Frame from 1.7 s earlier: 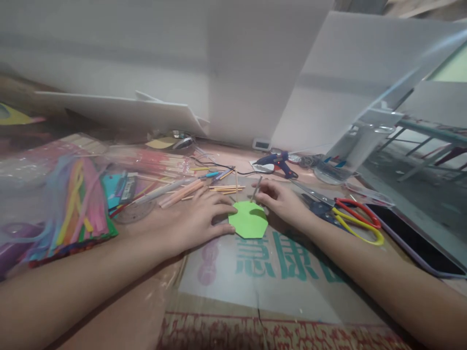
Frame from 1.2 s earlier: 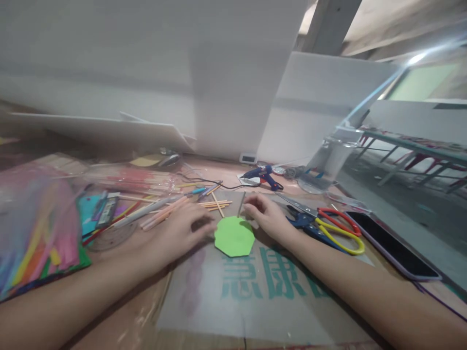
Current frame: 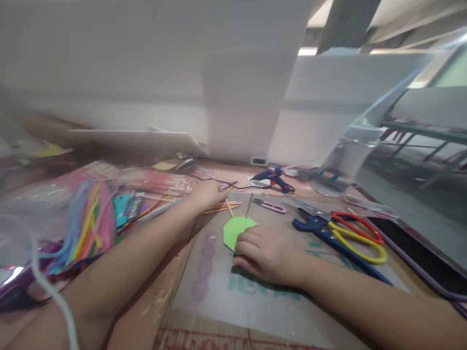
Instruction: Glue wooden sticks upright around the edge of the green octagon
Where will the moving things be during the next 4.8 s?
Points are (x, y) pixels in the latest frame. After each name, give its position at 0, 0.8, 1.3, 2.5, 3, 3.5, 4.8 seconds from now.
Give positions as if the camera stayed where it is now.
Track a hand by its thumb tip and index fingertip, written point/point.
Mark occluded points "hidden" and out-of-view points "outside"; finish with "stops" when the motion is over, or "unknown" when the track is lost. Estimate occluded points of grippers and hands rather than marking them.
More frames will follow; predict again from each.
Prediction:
left hand: (231, 190)/(217, 197) (233, 191)/(225, 200) (234, 196)/(231, 202) (234, 200)/(231, 203) (241, 203)/(239, 199) (235, 205)/(234, 207) (227, 176)/(228, 173)
right hand: (232, 261)/(239, 256) (231, 262)/(237, 256) (231, 262)/(237, 257) (232, 259)/(237, 257) (232, 259)/(237, 258) (233, 258)/(238, 258) (266, 195)/(271, 211)

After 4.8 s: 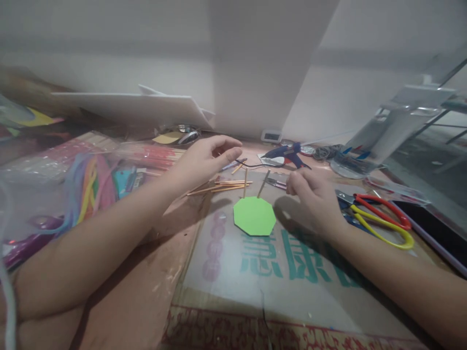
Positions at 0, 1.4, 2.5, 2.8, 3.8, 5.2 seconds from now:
left hand: (243, 150)/(241, 148) (238, 171)/(239, 158) (250, 194)/(250, 165) (250, 195)/(251, 166) (244, 192)/(244, 162) (248, 188)/(247, 192)
right hand: (288, 174)/(292, 193) (279, 184)/(276, 186) (270, 196)/(269, 170) (268, 199)/(263, 175) (274, 198)/(274, 199) (270, 194)/(271, 199)

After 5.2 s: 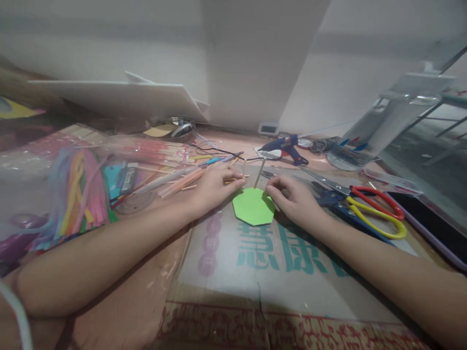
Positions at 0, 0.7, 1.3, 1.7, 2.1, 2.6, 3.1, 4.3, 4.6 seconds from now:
left hand: (244, 181)/(244, 185) (234, 177)/(238, 174) (232, 182)/(242, 179) (242, 185)/(243, 185) (242, 185)/(242, 187) (238, 188)/(244, 175) (245, 199)/(244, 180) (243, 183)/(243, 187) (244, 184)/(242, 187)
right hand: (267, 187)/(268, 192) (261, 228)/(253, 221) (255, 227)/(246, 215) (255, 223)/(248, 221) (256, 224)/(247, 222) (270, 203)/(270, 205) (256, 177)/(253, 179) (253, 224)/(248, 220) (252, 225)/(249, 220)

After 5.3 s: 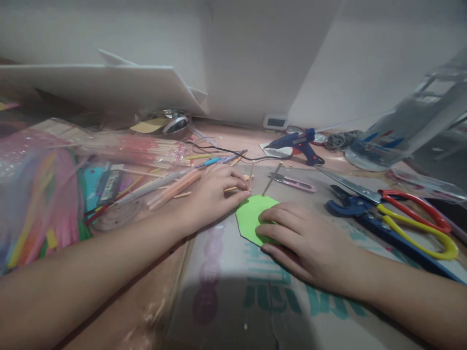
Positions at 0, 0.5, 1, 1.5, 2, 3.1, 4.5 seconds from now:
left hand: (250, 194)/(248, 193) (233, 185)/(244, 182) (233, 186)/(243, 187) (279, 270)/(273, 237) (273, 253)/(258, 235) (265, 235)/(245, 237) (246, 193)/(248, 192)
right hand: (264, 246)/(258, 239) (270, 247)/(262, 241) (278, 248)/(259, 243) (294, 192)/(290, 203) (286, 205)/(285, 217) (287, 217)/(278, 218) (269, 257)/(252, 242)

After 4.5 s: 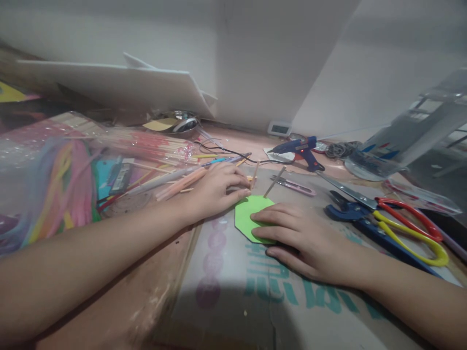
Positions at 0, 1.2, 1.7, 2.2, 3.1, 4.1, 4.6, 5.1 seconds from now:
left hand: (249, 192)/(251, 191) (250, 192)/(250, 194) (251, 191)/(251, 195) (251, 191)/(250, 195) (245, 184)/(256, 154) (249, 188)/(250, 190) (224, 187)/(224, 190) (215, 176)/(206, 183)
right hand: (269, 252)/(254, 238) (269, 253)/(254, 238) (269, 252)/(254, 239) (269, 252)/(253, 239) (270, 253)/(254, 238) (268, 251)/(253, 239) (273, 242)/(259, 239) (343, 182)/(336, 188)

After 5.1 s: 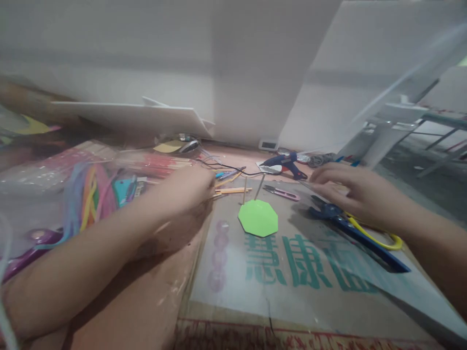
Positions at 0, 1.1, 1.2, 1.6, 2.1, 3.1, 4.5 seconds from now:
blue hot glue gun: (284, 161) (328, 149) (341, 160) (327, 219) (325, 221) (329, 225) (323, 226)
left hand: (217, 189)/(210, 194) (253, 218)/(256, 224) (250, 214)/(254, 219) (251, 211)/(258, 211) (252, 209)/(256, 210) (251, 213)/(257, 211) (254, 215)/(259, 215)
right hand: (310, 189)/(309, 193) (307, 160)/(301, 160) (314, 175)/(310, 172) (316, 236)/(303, 227) (316, 236)/(309, 234) (314, 239)/(309, 236) (310, 240)/(310, 239)

